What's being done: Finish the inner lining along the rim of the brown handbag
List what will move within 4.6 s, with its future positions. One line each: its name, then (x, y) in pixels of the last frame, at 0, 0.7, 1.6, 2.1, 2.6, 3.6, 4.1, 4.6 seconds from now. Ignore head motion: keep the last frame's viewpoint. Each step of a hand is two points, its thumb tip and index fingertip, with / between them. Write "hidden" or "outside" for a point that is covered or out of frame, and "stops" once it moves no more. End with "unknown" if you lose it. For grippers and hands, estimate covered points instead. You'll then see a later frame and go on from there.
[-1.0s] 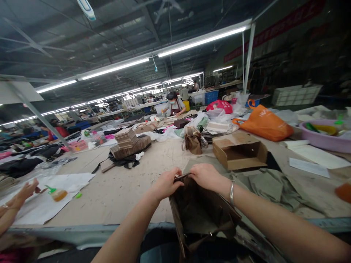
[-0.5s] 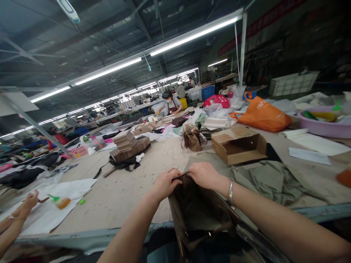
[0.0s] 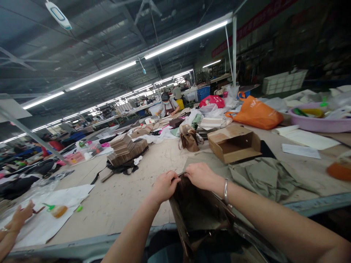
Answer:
left hand: (178, 179)/(177, 181) (177, 177)/(177, 179) (175, 182)/(175, 186) (176, 182)/(179, 179) (182, 179)/(180, 183) (183, 179)/(185, 177) (180, 175)/(182, 180) (178, 178)/(180, 183)

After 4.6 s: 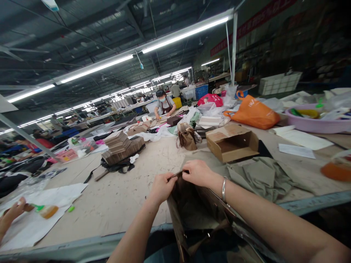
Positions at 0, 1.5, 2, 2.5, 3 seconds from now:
brown handbag: (197, 216) (188, 204) (195, 217) (196, 218) (191, 212)
left hand: (175, 178)/(177, 183) (173, 174)/(175, 181) (176, 177)/(178, 182) (179, 183)/(180, 184) (172, 178)/(167, 187)
right hand: (185, 173)/(186, 174) (181, 174)/(181, 173) (189, 173)/(189, 178) (239, 210)/(233, 212) (243, 238)/(231, 248)

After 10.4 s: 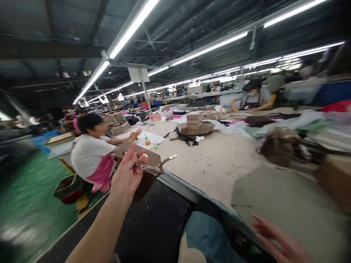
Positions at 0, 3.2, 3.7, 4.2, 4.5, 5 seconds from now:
brown handbag: hidden (297, 211) (287, 210) (291, 207) (293, 213) (288, 208)
left hand: (138, 154)/(135, 144) (237, 214)/(234, 206) (234, 198)/(231, 191) (271, 193)/(254, 161) (271, 193)/(268, 181) (267, 187)/(260, 192)
right hand: (259, 236)/(253, 215) outside/(279, 260) unknown

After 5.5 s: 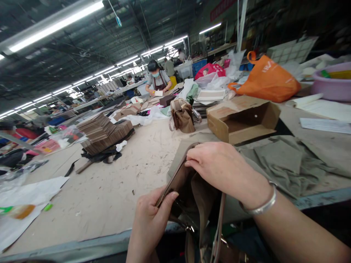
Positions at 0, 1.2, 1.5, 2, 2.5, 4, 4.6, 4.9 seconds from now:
brown handbag: (199, 205) (198, 203) (198, 206) (198, 200) (194, 205) (206, 208) (207, 206) (209, 204)
left hand: (175, 193)/(175, 201) (175, 192)/(179, 194) (176, 193)/(180, 193) (173, 194)/(179, 189) (162, 209)/(160, 178) (190, 173)/(183, 184) (187, 171)/(181, 180) (197, 179)/(196, 162)
right hand: (190, 162)/(195, 164) (190, 161)/(195, 164) (190, 162)/(184, 155) (192, 160)/(190, 158) (190, 161)/(194, 163) (208, 156)/(209, 160) (210, 150)/(208, 146) (211, 153)/(209, 146)

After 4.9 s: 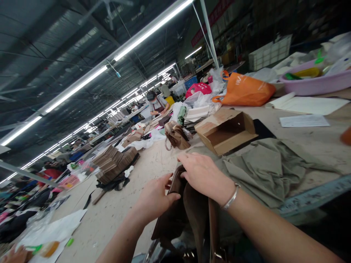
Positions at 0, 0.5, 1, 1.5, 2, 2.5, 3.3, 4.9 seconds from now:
brown handbag: (186, 216) (185, 214) (185, 212) (185, 214) (185, 210) (185, 215) (186, 216) (179, 208)
left hand: (178, 195)/(179, 180) (182, 189)/(182, 176) (176, 178)/(177, 183) (176, 177)/(178, 183) (176, 180)/(179, 185) (180, 186)/(180, 182) (178, 173)/(179, 179) (163, 167)/(160, 173)
right hand: (185, 171)/(183, 166) (183, 173)/(184, 172) (184, 171)/(183, 172) (183, 170)/(182, 171) (181, 170)/(183, 174) (184, 168)/(183, 168) (189, 174)/(179, 148) (195, 209)/(187, 164)

